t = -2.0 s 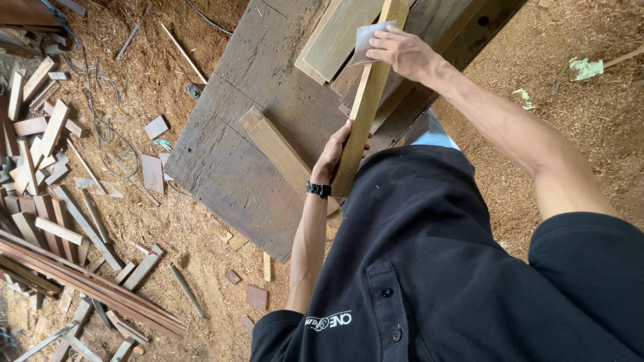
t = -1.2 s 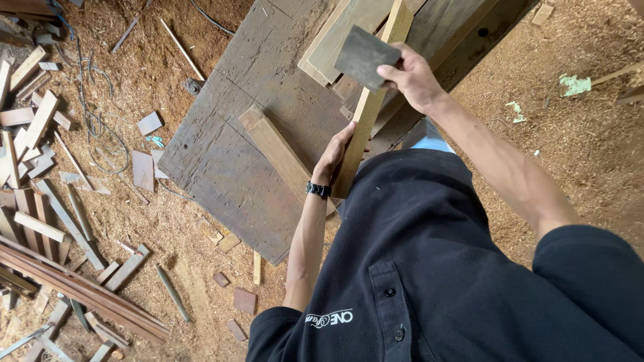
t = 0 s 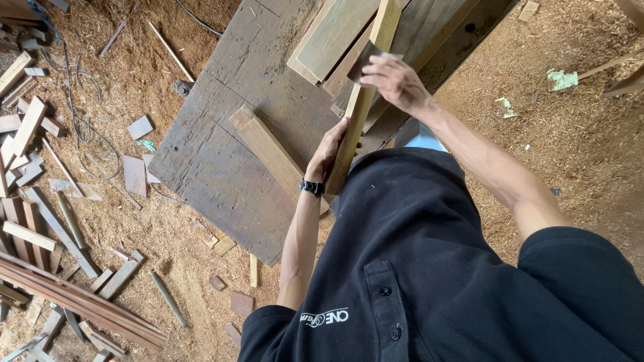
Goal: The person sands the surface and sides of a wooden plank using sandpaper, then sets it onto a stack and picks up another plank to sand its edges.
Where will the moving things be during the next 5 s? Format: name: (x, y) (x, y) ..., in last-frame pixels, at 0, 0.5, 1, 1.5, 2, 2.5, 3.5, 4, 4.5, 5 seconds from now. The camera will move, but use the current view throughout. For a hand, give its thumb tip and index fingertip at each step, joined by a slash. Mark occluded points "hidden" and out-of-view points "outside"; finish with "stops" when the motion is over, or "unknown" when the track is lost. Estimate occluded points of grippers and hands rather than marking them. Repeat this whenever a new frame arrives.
piece of sandpaper: (372, 64) (384, 39) (389, 33) (379, 55) (371, 76) (371, 89) (404, 46) (417, 46) (405, 61) (393, 70)
left hand: (344, 119)/(358, 125) (347, 120)/(359, 124) (348, 121)/(354, 117) (350, 122)/(355, 115) (352, 122)/(354, 114) (359, 124)/(353, 107) (367, 141)/(359, 113) (362, 148)/(345, 116) stops
right hand: (372, 80)/(357, 85) (383, 54)/(376, 62) (386, 49)/(378, 57) (374, 67)/(370, 77) (371, 86)/(359, 98) (368, 95)/(358, 105) (393, 60)/(385, 68) (411, 56)/(396, 60) (402, 65)/(380, 70) (384, 77)/(368, 76)

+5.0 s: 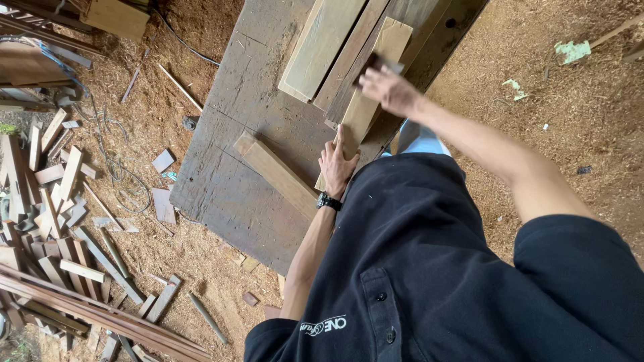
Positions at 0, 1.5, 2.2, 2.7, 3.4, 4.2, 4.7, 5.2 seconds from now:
piece of sandpaper: (378, 73) (408, 12) (379, 48) (377, 57) (375, 83) (398, 20) (396, 44) (386, 72)
right hand: (371, 82)/(356, 83) (401, 27)/(390, 21) (375, 66)/(367, 65) (374, 75)/(361, 74) (374, 101)/(362, 98) (386, 28)/(383, 27) (382, 52)/(384, 54) (373, 84)/(373, 82)

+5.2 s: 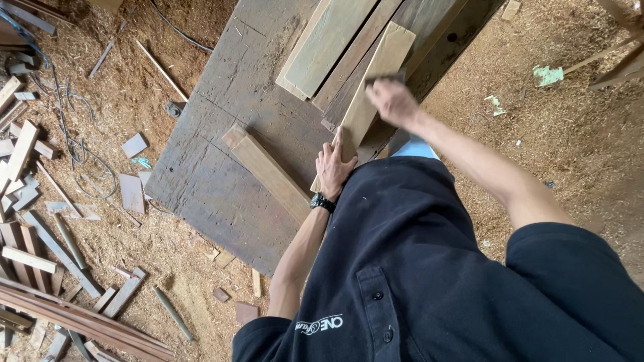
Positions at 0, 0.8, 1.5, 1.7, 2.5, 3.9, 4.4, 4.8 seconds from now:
light wooden plank: (362, 112) (360, 117) (356, 117) (358, 118) (360, 114) (353, 119) (350, 126) (347, 127)
piece of sandpaper: (384, 81) (394, 43) (372, 85) (380, 80) (390, 36) (374, 65) (356, 101) (355, 80)
right hand: (371, 93)/(370, 90) (387, 55)/(383, 61) (365, 99)/(351, 100) (379, 90)/(360, 94) (376, 52)/(365, 49) (370, 78)/(358, 78) (357, 118)/(342, 112) (345, 97)/(337, 89)

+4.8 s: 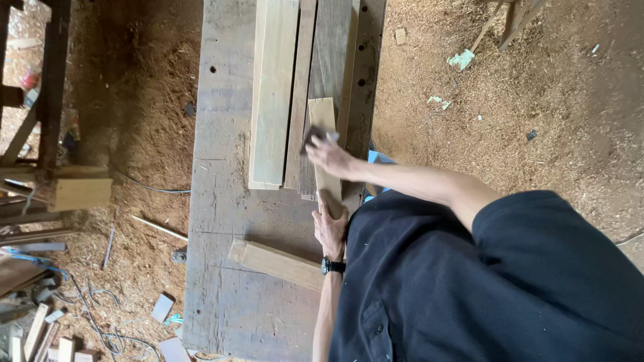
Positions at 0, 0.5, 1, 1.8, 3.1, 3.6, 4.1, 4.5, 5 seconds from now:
light wooden plank: (328, 179) (326, 178) (331, 169) (334, 170) (328, 170) (327, 171) (330, 170) (334, 166) (340, 162)
piece of sandpaper: (317, 141) (318, 108) (317, 93) (328, 146) (334, 148) (335, 151) (327, 133) (332, 92) (337, 102)
left hand: (347, 208)/(314, 192) (347, 213)/(313, 195) (350, 210)/(317, 190) (352, 203)/(320, 185) (350, 204)/(315, 185) (349, 205)/(315, 186) (351, 203)/(317, 185) (354, 201)/(321, 183) (360, 195)/(326, 178)
right hand: (316, 157)/(306, 154) (315, 117)/(306, 117) (317, 106)/(303, 104) (334, 157)/(320, 159) (345, 159)/(326, 166) (342, 161)/(321, 164) (333, 148)/(314, 148) (337, 103)/(319, 108) (340, 111)/(321, 118)

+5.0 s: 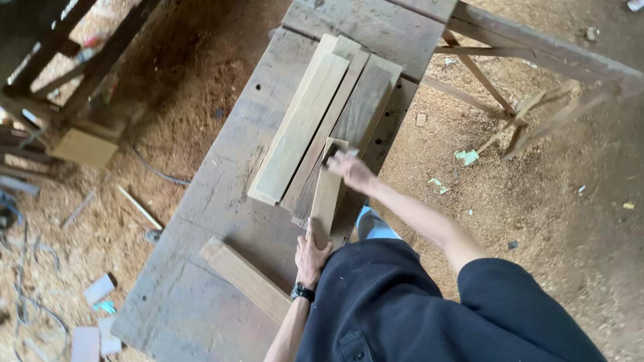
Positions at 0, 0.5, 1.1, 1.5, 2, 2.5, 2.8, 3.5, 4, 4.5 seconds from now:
piece of sandpaper: (339, 157) (339, 178) (346, 153) (336, 180) (327, 193) (333, 198) (337, 157) (327, 197) (325, 185) (330, 156)
left hand: (332, 244)/(307, 218) (326, 237)/(313, 237) (320, 243)/(311, 241) (324, 247)/(315, 241) (325, 248)/(318, 229) stops
right hand: (339, 165)/(321, 165) (342, 198)/(329, 192) (346, 167)/(335, 162) (335, 193)/(325, 194) (317, 207)/(325, 208) (331, 209)/(322, 205) (329, 164)/(330, 169) (326, 213)/(327, 214) (321, 195)/(321, 202) (328, 162)/(323, 166)

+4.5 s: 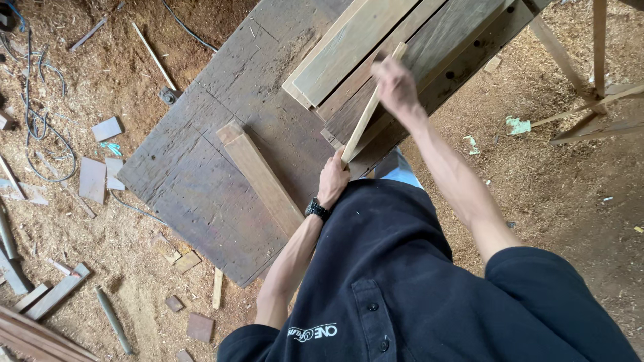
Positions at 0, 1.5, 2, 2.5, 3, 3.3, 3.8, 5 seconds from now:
piece of sandpaper: (387, 62) (397, 61) (397, 52) (384, 80) (372, 106) (402, 47) (392, 56) (383, 90)
right hand: (381, 69)/(374, 73) (390, 77)/(382, 74) (395, 59)/(387, 62) (380, 92)/(374, 79) (366, 112)/(359, 103) (394, 56)/(388, 49) (388, 63)/(381, 64) (370, 96)/(361, 91)

